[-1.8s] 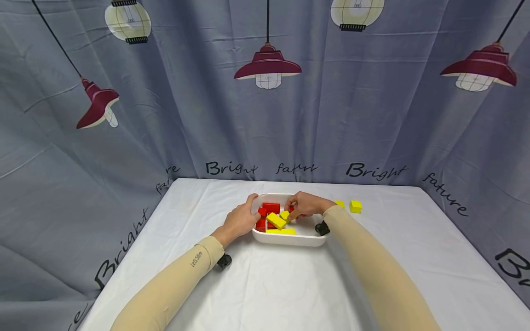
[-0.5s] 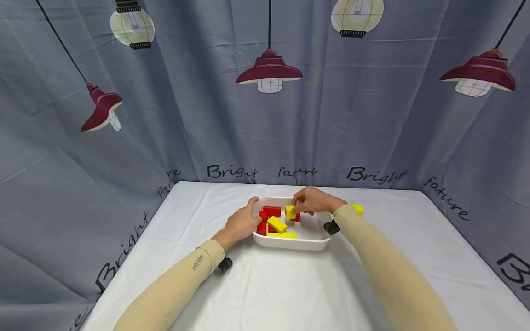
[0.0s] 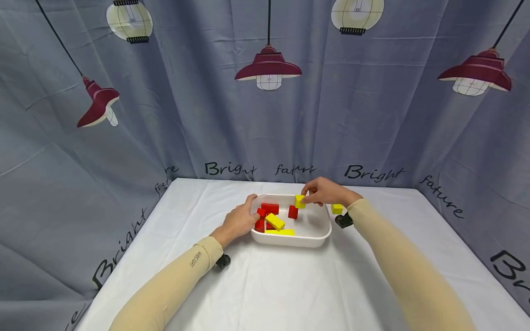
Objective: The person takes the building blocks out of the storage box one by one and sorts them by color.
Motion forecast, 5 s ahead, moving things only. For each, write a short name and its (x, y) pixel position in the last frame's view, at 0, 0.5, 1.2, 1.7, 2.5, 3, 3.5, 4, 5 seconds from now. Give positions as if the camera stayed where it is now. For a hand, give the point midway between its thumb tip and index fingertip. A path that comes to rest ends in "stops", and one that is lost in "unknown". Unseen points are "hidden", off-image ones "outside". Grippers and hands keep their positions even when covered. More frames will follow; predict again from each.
yellow cube block: (300, 201) (314, 194) (346, 191) (365, 196) (369, 207) stops
right hand: (308, 201) (323, 193) (356, 191) (375, 196) (378, 208) (378, 213) (383, 207) (373, 200) (308, 208)

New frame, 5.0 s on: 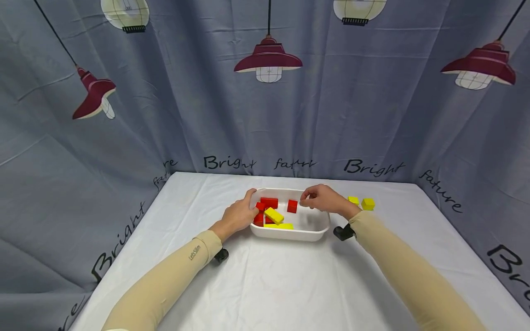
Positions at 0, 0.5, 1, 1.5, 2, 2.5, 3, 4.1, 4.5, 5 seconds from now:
medium yellow rectangular block: (274, 216) (274, 216) (273, 216) (273, 215) (273, 215) (278, 209) (297, 195) (341, 197) (344, 209) (342, 212)
right hand: (308, 203) (291, 212) (283, 216) (283, 221) (284, 221) (291, 213) (309, 200) (352, 202) (355, 213) (354, 214)

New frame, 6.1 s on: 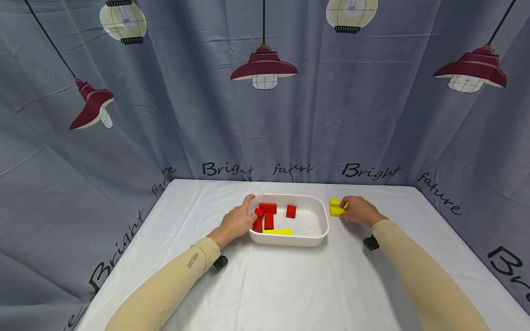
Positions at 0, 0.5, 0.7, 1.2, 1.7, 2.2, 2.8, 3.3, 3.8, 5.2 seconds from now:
right hand: (348, 214) (347, 207) (343, 207) (330, 204) (315, 206) (299, 210) (292, 224) (292, 232) stops

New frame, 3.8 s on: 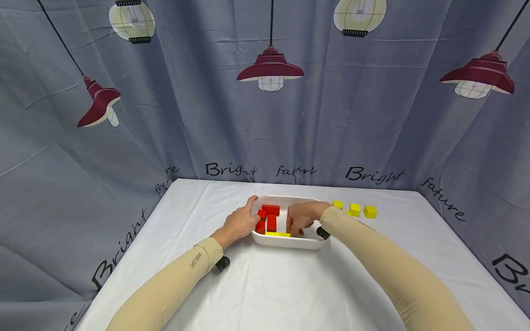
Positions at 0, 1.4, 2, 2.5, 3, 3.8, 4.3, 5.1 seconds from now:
long yellow bar block: (280, 234) (280, 233) (282, 231) (285, 227) (291, 218) (322, 202) (348, 207) (370, 218)
right hand: (297, 237) (299, 234) (301, 231) (301, 223) (310, 214) (343, 203) (366, 207) (389, 221)

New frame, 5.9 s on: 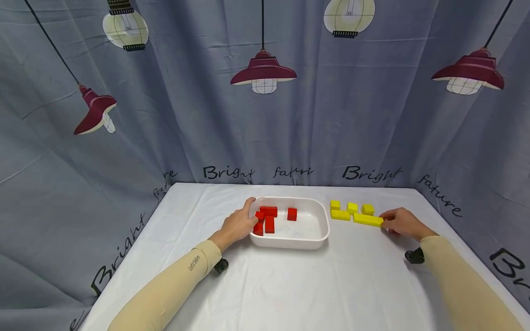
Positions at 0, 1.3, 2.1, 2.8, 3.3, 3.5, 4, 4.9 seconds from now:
right hand: (388, 222) (386, 210) (358, 197) (320, 200) (304, 208) (301, 210) (298, 208) (297, 213)

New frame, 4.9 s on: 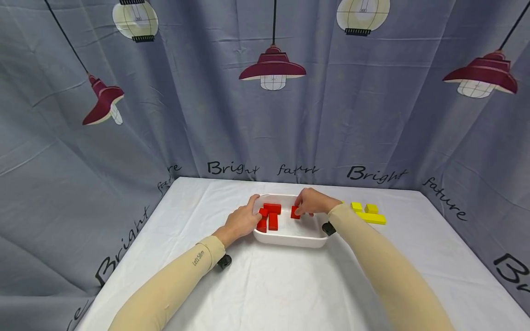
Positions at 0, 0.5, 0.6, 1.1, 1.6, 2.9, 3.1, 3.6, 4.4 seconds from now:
red cube block: (296, 212) (295, 213) (295, 213) (295, 214) (294, 210) (314, 214) (322, 216) (341, 217) (352, 231)
right hand: (301, 212) (302, 214) (302, 214) (302, 213) (301, 210) (323, 215) (331, 216) (349, 218) (360, 231)

